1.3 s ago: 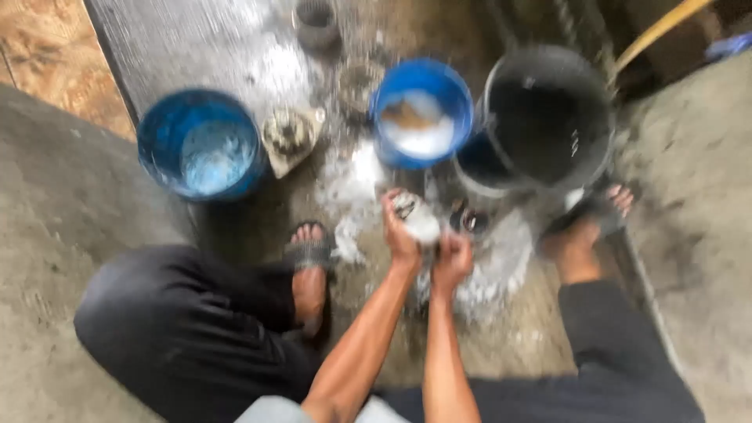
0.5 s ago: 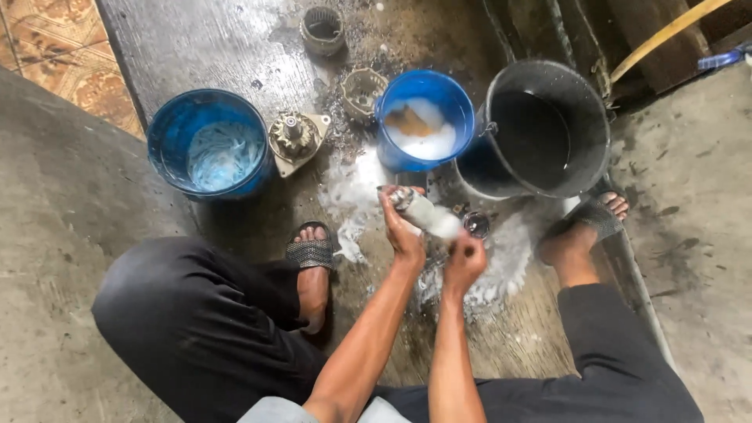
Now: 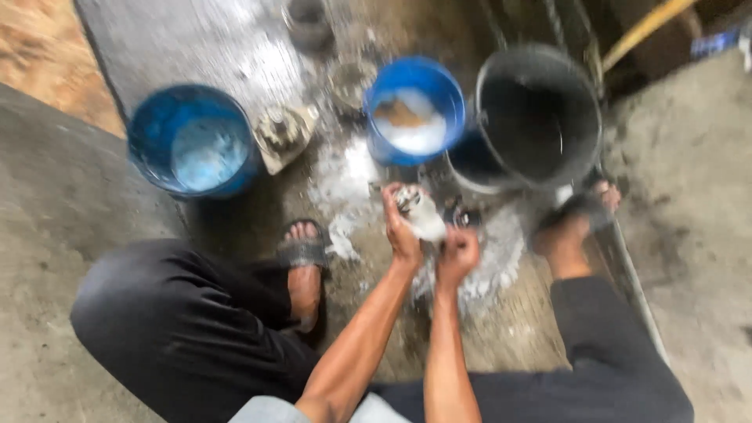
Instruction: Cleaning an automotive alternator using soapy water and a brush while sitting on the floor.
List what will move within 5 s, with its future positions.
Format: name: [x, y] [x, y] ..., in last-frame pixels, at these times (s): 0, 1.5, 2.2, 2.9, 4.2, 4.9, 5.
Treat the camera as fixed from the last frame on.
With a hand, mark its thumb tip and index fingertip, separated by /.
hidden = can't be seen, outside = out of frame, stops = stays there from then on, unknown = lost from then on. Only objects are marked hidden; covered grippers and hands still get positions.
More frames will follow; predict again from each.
small silver metal cylinder (solenoid): [416, 209] [420, 200] [411, 204] [408, 212] [399, 209] [405, 226] [390, 220]
wooden-handled scrub brush: [434, 228] [450, 226] [438, 217] [429, 221] [437, 231] [420, 237] [438, 239]
left hand: [393, 193]/[404, 179] [376, 199]/[401, 185] [365, 204]/[398, 188] [369, 200]/[410, 199] [355, 197]/[402, 194] [369, 204]/[410, 205] [347, 200]/[396, 200]
right hand: [450, 229]/[450, 240] [462, 231]/[458, 246] [455, 213]/[459, 226] [445, 214]/[451, 229] [451, 229]/[452, 244] [439, 223]/[444, 238] [454, 240]/[457, 255]

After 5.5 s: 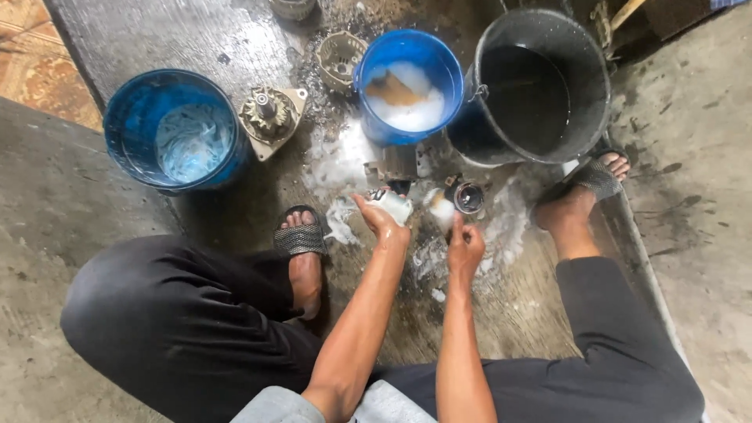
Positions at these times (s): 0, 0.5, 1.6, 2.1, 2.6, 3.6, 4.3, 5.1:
small silver metal cylinder (solenoid): [391, 206] [395, 195] [407, 191] [415, 203] [412, 207] [405, 201] [378, 201] [407, 196]
wooden-handled scrub brush: [443, 211] [421, 213] [438, 215] [429, 209] [422, 216] [430, 212] stops
left hand: [356, 188]/[377, 189] [365, 171]/[387, 175] [371, 187]/[410, 181] [379, 191]/[414, 185] [377, 192]/[417, 187] [367, 179]/[398, 189] [340, 189]/[372, 184] [373, 186]/[405, 185]
right hand: [455, 217]/[454, 234] [432, 212]/[439, 225] [450, 215]/[446, 230] [445, 205]/[440, 218] [439, 207]/[441, 221] [443, 209]/[442, 222] [439, 212]/[444, 232] [438, 207]/[436, 216]

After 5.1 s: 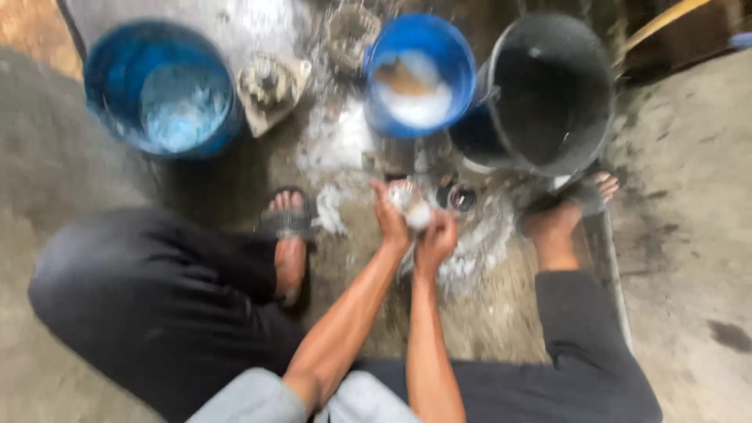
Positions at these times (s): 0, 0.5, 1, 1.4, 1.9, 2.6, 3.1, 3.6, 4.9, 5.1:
small silver metal cylinder (solenoid): [404, 197] [407, 204] [402, 193] [403, 203] [397, 198] [403, 201] [386, 196] [399, 195] [381, 203] [382, 197]
wooden-handled scrub brush: [419, 215] [417, 216] [429, 213] [411, 210] [417, 210] [424, 213] [450, 219] [426, 213] [409, 217] [425, 220]
left hand: [371, 183]/[404, 186] [377, 185]/[409, 194] [366, 169]/[407, 180] [371, 184]/[392, 188] [379, 172]/[399, 181] [377, 180]/[411, 190] [338, 178]/[385, 172] [364, 167]/[395, 170] [344, 184]/[387, 191] [337, 176]/[386, 187]
right hand: [433, 213]/[429, 221] [434, 215]/[431, 224] [438, 221]/[428, 231] [427, 213]/[421, 222] [431, 213]/[428, 227] [439, 214]/[431, 223] [456, 230]/[450, 247] [436, 220]/[428, 238] [423, 217]/[428, 230] [438, 229]/[438, 237]

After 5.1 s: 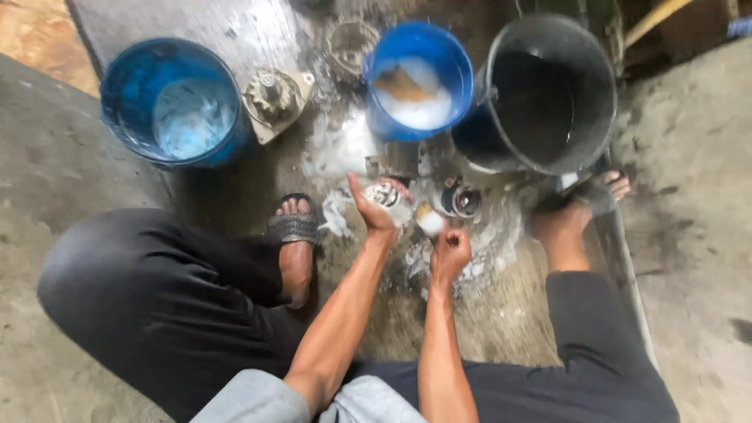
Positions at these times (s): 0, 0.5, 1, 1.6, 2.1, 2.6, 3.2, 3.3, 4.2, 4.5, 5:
small silver metal cylinder (solenoid): [387, 199] [393, 211] [388, 208] [400, 184] [411, 185] [404, 185] [429, 212] [431, 217] [425, 222] [427, 220] [430, 218]
wooden-handled scrub brush: [431, 221] [423, 222] [448, 221] [436, 207] [427, 206] [470, 203] [450, 207] [451, 207] [451, 215] [460, 218] [464, 217]
left hand: [341, 178]/[390, 188] [353, 186]/[401, 199] [357, 201]/[377, 190] [375, 167]/[400, 164] [394, 166]/[419, 166] [379, 157]/[416, 169] [433, 186]/[442, 200] [434, 182]/[442, 206] [457, 187]/[443, 206] [437, 182]/[436, 208] [426, 180]/[440, 195]
right hand: [444, 229]/[445, 238] [439, 217]/[442, 228] [457, 233]/[448, 243] [448, 215]/[440, 233] [439, 200]/[434, 209] [480, 206]/[469, 227] [463, 200]/[468, 215] [468, 199]/[474, 214] [460, 205]/[469, 220] [471, 211]/[476, 223] [479, 205]/[479, 217]

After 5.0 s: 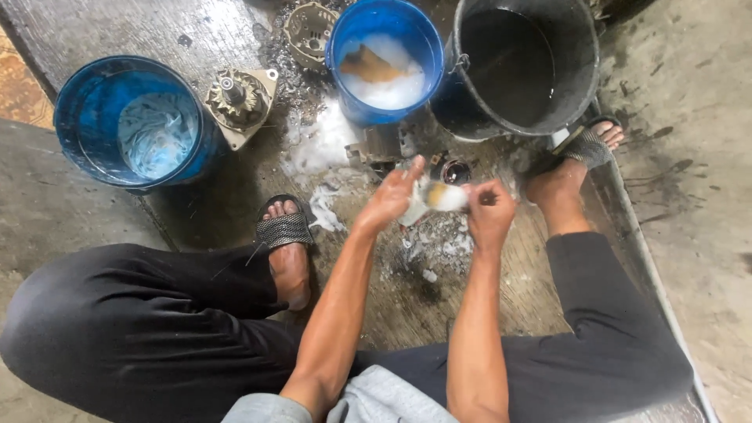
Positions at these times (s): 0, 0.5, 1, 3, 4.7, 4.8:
small silver metal cylinder (solenoid): [415, 204] [409, 196] [401, 182] [383, 169] [412, 159] [411, 153]
wooden-handled scrub brush: [449, 197] [483, 200] [465, 187] [335, 228] stops
left hand: [404, 166]/[421, 179] [405, 155]/[409, 160] [381, 136]/[424, 163] [353, 146]/[384, 154] [401, 151]/[418, 141] [397, 145]/[414, 141]
right hand: [465, 180]/[467, 194] [496, 200]/[492, 218] [480, 191]/[469, 212] [510, 96]/[496, 81] [466, 73]/[460, 91] [492, 71]/[488, 83]

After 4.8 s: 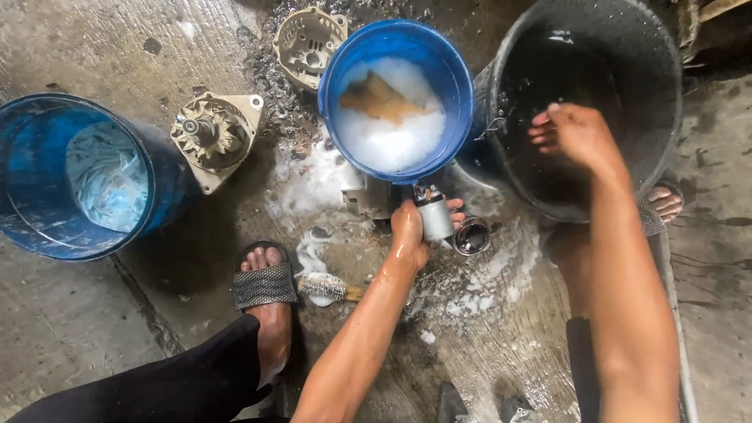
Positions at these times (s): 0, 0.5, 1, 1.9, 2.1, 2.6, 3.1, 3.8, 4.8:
small silver metal cylinder (solenoid): [434, 214] [430, 220] [430, 227] [431, 219] [437, 215] [405, 216] [433, 247] hidden hidden
left hand: [417, 202]/[439, 197] [418, 187]/[440, 193] [431, 192]/[461, 210] [415, 172]/[430, 192] [424, 174]/[430, 190] [437, 220]/[424, 210] [434, 228]/[447, 235] [353, 216]/[362, 224] [406, 203]/[356, 178]
right hand: [550, 117]/[539, 128] [489, 195]/[466, 209] [551, 131]/[552, 143] [550, 129]/[552, 144] [549, 131]/[531, 166] [487, 238]/[474, 200] [409, 254]/[430, 217] unknown

